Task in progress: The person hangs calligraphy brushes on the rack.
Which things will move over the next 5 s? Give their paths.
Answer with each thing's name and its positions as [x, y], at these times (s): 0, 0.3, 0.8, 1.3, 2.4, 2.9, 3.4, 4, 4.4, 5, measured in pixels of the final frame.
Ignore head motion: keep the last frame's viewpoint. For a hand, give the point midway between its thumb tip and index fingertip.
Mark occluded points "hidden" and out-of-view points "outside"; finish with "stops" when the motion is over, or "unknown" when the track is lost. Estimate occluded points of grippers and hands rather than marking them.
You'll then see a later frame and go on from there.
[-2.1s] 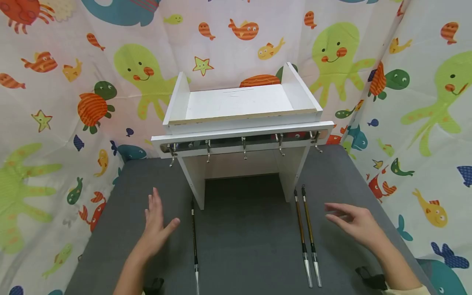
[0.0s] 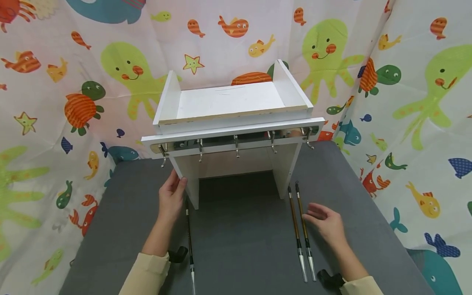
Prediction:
calligraphy brush with light brown handle: [305, 229] [305, 229] [303, 230] [306, 230] [311, 215] [310, 209] [306, 207] [292, 207] [288, 208] [287, 207]
right hand: [307, 208] [306, 210] [302, 215] [305, 216] [311, 203] [309, 201] [305, 203] [292, 209] [287, 208] [285, 207]

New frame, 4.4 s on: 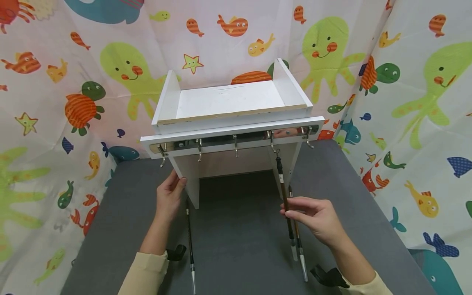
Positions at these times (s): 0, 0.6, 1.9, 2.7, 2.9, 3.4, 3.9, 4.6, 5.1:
calligraphy brush with light brown handle: [286, 208] [284, 207] [267, 179] stops
right hand: [287, 208] [285, 207] [279, 193] [296, 197] [298, 199] [299, 205] [296, 212] stops

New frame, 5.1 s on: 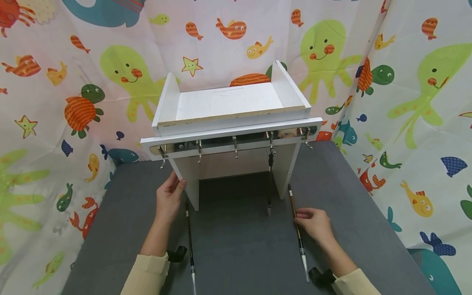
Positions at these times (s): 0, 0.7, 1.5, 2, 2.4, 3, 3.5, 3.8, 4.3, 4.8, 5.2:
calligraphy brush with reddish-brown handle: [298, 231] [302, 219] [305, 207] [304, 204] [286, 208] [260, 210] [249, 211] [248, 209] [243, 196] [236, 186] [236, 186]
right hand: [297, 214] [301, 203] [305, 197] [303, 198] [285, 205] [261, 208] [249, 207] [247, 206] [243, 196] [250, 193] [293, 178]

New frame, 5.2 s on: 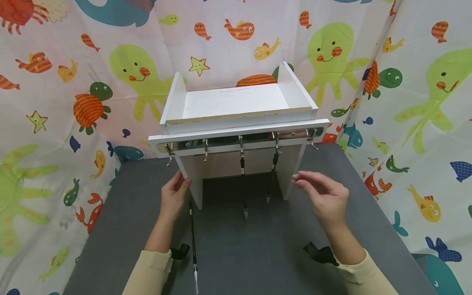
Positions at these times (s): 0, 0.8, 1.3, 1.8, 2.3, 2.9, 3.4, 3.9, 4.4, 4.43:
calligraphy brush with dark handle: [194, 246] [194, 246] [194, 246] [194, 246] [194, 246] [194, 245] [193, 244] [187, 240] [184, 231] [184, 232]
left hand: [191, 172] [190, 173] [190, 174] [178, 181] [183, 203] [195, 227] [195, 229] [190, 225] [185, 219] [186, 219]
right hand: [298, 179] [299, 166] stops

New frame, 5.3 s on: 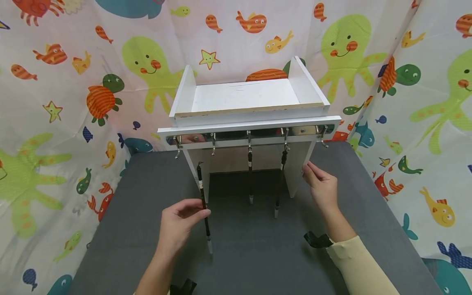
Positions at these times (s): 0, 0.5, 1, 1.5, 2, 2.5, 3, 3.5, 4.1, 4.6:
calligraphy brush with dark handle: [205, 210] [212, 204] [210, 201] [208, 199] [209, 199] [211, 200] [211, 202] [212, 202] [215, 202] [215, 205]
left hand: [209, 206] [216, 201] [215, 198] [213, 199] [214, 198] [216, 198] [215, 199] [215, 198] [219, 200] [219, 201]

